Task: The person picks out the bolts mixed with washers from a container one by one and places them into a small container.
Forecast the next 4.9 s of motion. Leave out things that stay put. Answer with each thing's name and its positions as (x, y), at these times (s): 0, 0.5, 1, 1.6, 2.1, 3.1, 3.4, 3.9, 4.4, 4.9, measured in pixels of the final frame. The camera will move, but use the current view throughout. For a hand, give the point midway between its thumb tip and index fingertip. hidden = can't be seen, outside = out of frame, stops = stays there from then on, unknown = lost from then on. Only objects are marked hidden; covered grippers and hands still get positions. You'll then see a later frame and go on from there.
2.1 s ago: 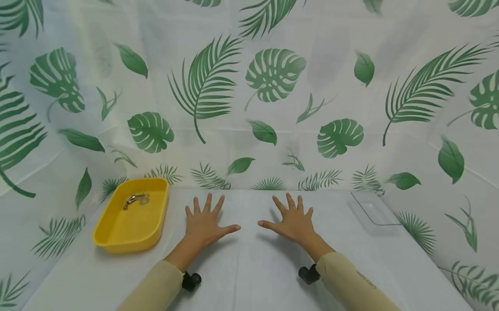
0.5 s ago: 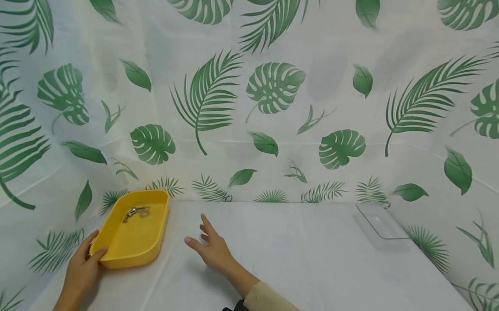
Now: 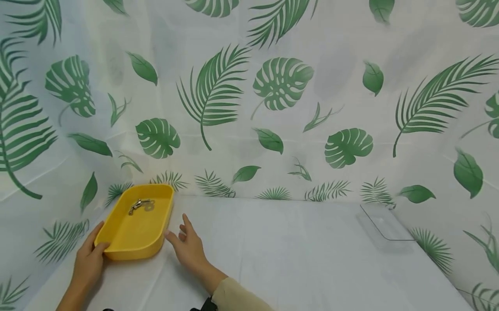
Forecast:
yellow plastic tray: (136, 222) (138, 221) (153, 223) (176, 224) (203, 226) (248, 225) (255, 225) (263, 227) stops
left hand: (112, 228) (113, 228) (130, 226) (154, 229) (183, 229) (230, 227) (239, 220) (245, 221) stops
right hand: (183, 221) (173, 220) (190, 222) (213, 224) (239, 226) (284, 229) (291, 229) (299, 231) (298, 228) (302, 212)

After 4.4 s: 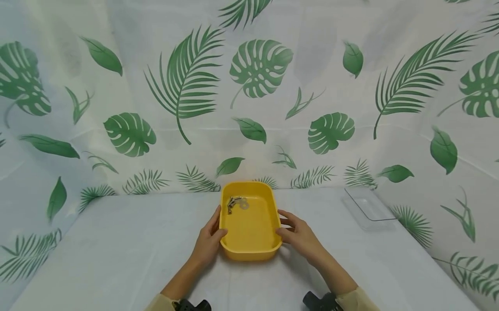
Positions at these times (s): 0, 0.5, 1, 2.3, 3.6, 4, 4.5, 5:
small metal bolt: hidden (228, 211) (228, 211) (228, 211) (229, 204) (243, 198) (283, 190) (329, 191)
right hand: (285, 219) (288, 202) (264, 197) (239, 204) (238, 202) (251, 199) (292, 192) (335, 192)

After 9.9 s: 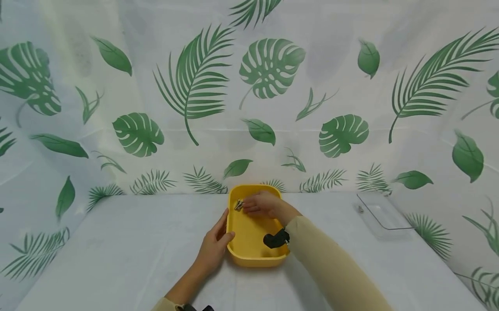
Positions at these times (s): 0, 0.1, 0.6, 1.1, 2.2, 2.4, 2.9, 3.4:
small metal bolt: (239, 206) (239, 206) (239, 206) (234, 210) (236, 205) (239, 204) (255, 199) (280, 195)
right hand: (252, 200) (252, 200) (248, 201) (244, 209) (244, 207) (247, 205) (262, 200) (287, 194)

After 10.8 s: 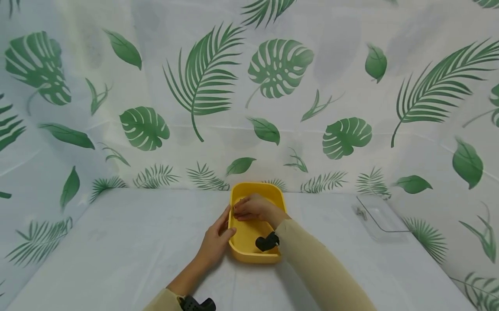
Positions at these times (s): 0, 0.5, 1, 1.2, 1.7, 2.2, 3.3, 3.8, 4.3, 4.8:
small metal bolt: (235, 213) (237, 206) (253, 197) (264, 194) (291, 193) (324, 194) (374, 208) (371, 213) (366, 211) (366, 211)
right hand: (242, 208) (246, 205) (262, 198) (272, 195) (298, 192) (331, 192) (381, 209) (380, 214) stops

